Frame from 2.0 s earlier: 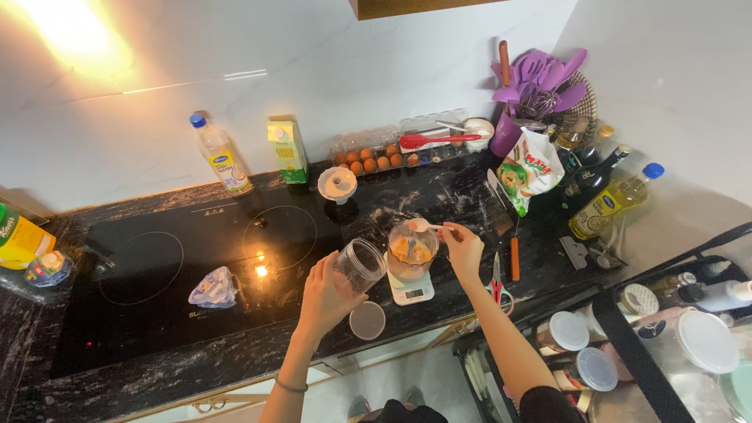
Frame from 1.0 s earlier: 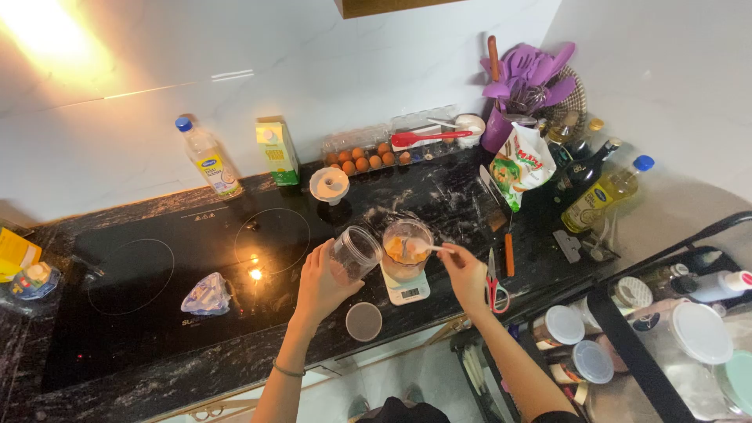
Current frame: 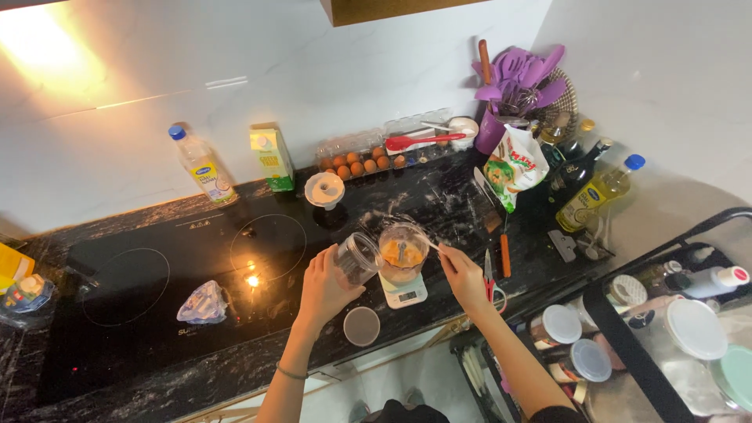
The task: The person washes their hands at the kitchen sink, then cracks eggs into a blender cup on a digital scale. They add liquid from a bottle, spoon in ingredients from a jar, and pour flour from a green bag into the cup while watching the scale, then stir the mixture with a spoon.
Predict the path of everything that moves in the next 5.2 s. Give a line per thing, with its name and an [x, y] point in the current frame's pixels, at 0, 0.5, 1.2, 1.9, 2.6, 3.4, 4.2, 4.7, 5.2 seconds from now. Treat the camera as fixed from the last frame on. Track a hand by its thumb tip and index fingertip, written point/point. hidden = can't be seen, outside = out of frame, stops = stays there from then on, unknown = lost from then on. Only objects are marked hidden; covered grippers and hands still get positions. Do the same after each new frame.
clear plastic jar: [355, 261] [351, 269] [318, 295] [485, 288] [570, 309] outside [714, 257] [734, 262] [734, 262]
round translucent jar lid: [361, 325] [361, 325] [371, 288] [511, 268] [602, 295] outside outside [749, 251] [749, 251]
left hand: [360, 289]/[335, 243] [368, 298]/[337, 257] [339, 316]/[302, 279] [487, 315]/[476, 256] [549, 341]/[572, 306] unknown
right hand: [442, 255]/[444, 245] [396, 256]/[395, 236] [368, 305]/[372, 268] [490, 290]/[491, 254] [578, 324]/[569, 271] outside [688, 226]/[727, 216] [486, 316]/[485, 294] [457, 339]/[456, 326]

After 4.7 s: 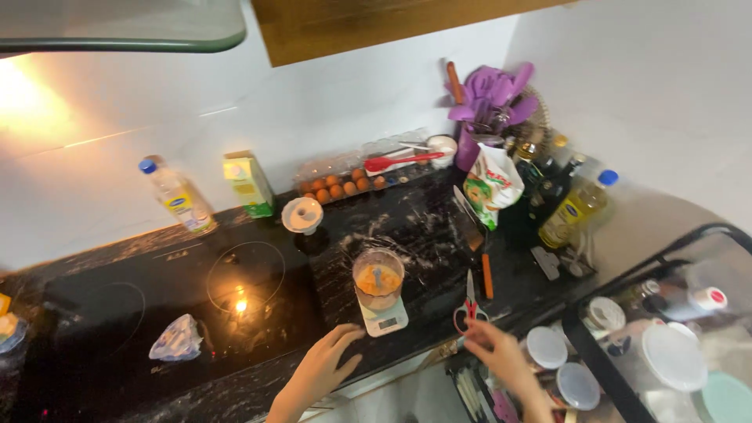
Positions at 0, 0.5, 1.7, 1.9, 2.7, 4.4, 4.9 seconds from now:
green and white flour bag: [492, 184] [492, 184] [494, 181] [489, 180] [314, 365] hidden hidden
long white plastic spoon: [424, 148] [424, 148] [424, 148] [424, 148] [424, 148] [424, 148] [439, 140]
left hand: [360, 359]/[362, 334] [342, 353]/[339, 340] unknown
right hand: [468, 343]/[466, 319] [443, 365]/[443, 351] [521, 181]/[525, 172] [524, 174]/[526, 160] [337, 376]/[327, 334] [410, 151]/[410, 152] [432, 142]/[431, 136]

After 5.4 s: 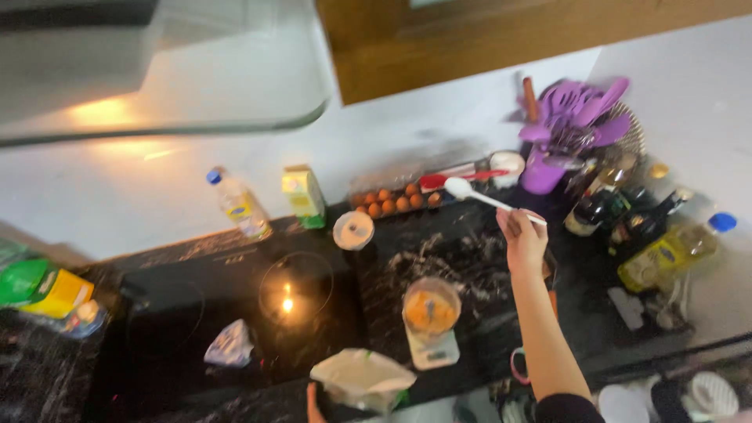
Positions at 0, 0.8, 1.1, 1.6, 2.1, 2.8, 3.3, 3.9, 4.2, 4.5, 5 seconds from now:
green and white flour bag: [362, 381] [349, 409] [344, 408] [347, 411] [338, 408] [358, 397] [368, 391] [363, 385] stops
long white plastic spoon: [491, 201] hidden hidden [458, 399] hidden hidden hidden hidden [511, 422] [522, 382] [543, 309]
left hand: outside/[316, 390] [336, 410]/[333, 377] [330, 406]/[326, 372] outside/[335, 396] [389, 396]/[389, 399] [365, 389]/[367, 388] outside/[367, 390] [337, 404]/[319, 383] [339, 400]/[328, 377] [348, 396]/[345, 380] [319, 414]/[308, 393]
right hand: [517, 214]/[521, 212] outside/[385, 421] outside [493, 410]/[482, 397] [413, 422]/[413, 394] [397, 420]/[404, 404] [406, 418]/[410, 398] [455, 392]/[452, 367] [455, 387]/[448, 360] [461, 369]/[462, 366] [597, 336]/[582, 328]

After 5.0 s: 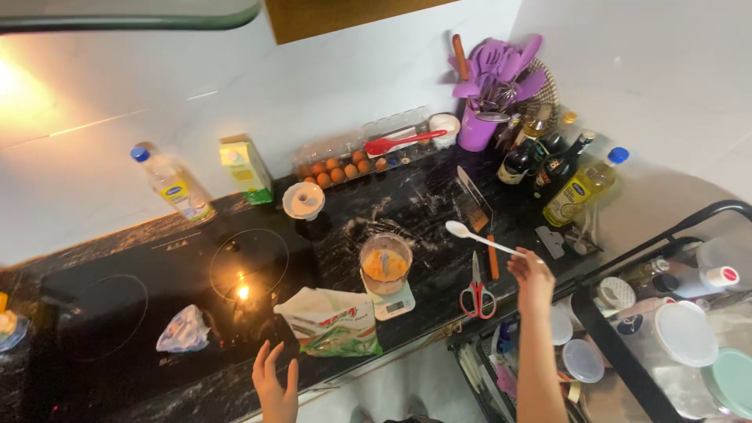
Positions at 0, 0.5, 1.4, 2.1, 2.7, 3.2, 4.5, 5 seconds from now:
green and white flour bag: [331, 323] [331, 323] [358, 336] [363, 345] [352, 356] [354, 354] [459, 329] [488, 251]
long white plastic spoon: [484, 240] [447, 223] [442, 246] stops
left hand: [294, 362]/[281, 345] [327, 363]/[277, 332] [348, 368]/[309, 321] [339, 390]/[340, 346] [363, 338]/[362, 336] [349, 321]/[355, 313] [440, 304]/[442, 293] [435, 235]/[452, 223]
right hand: [527, 253]/[515, 250] [445, 258]/[463, 243] [372, 359]/[377, 327] [377, 359]/[378, 331] [380, 362]/[385, 329] [386, 336]/[376, 323] [452, 355]/[457, 312] [488, 262]/[491, 241]

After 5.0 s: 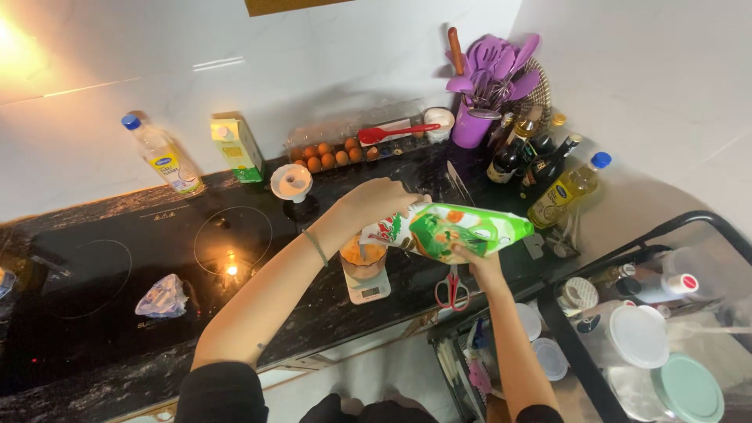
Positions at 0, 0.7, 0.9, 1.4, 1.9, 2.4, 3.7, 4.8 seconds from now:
green and white flour bag: [447, 230] [433, 213] [426, 212] [413, 209] [404, 216] [388, 221] [371, 224] [376, 231]
left hand: [401, 213]/[419, 203] [371, 196]/[376, 190] [368, 198]/[374, 191] [350, 204]/[361, 192] [346, 208]/[358, 191] [355, 223]/[353, 210] [353, 214]/[357, 210] [346, 222]/[350, 214]
right hand: [456, 247]/[463, 227] [445, 224]/[451, 208] [443, 221]/[448, 207] [429, 218]/[438, 195] [418, 226]/[430, 202] [400, 234]/[416, 208] [384, 239]/[396, 211] [387, 248]/[397, 218]

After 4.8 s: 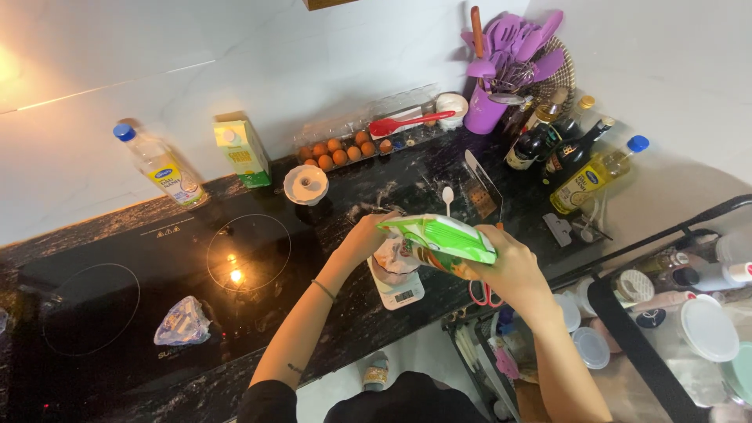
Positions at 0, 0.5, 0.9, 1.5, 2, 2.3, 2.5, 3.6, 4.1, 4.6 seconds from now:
green and white flour bag: [438, 242] [423, 255] [446, 249] [429, 242] [416, 228] [415, 222] [415, 222] [411, 222] [408, 218] [406, 217]
left hand: [394, 231]/[398, 223] [379, 247]/[375, 237] [394, 238]/[396, 224] [394, 229]/[401, 218] [377, 236]/[384, 226] [375, 237]/[379, 227] stops
right hand: [466, 264]/[473, 231] [454, 283]/[458, 242] [478, 271]/[483, 235] [451, 265]/[463, 234] [445, 252]/[445, 214] [448, 233]/[438, 195] [451, 234]/[436, 194] [445, 236]/[432, 203] [449, 235]/[432, 202] [449, 229]/[431, 196]

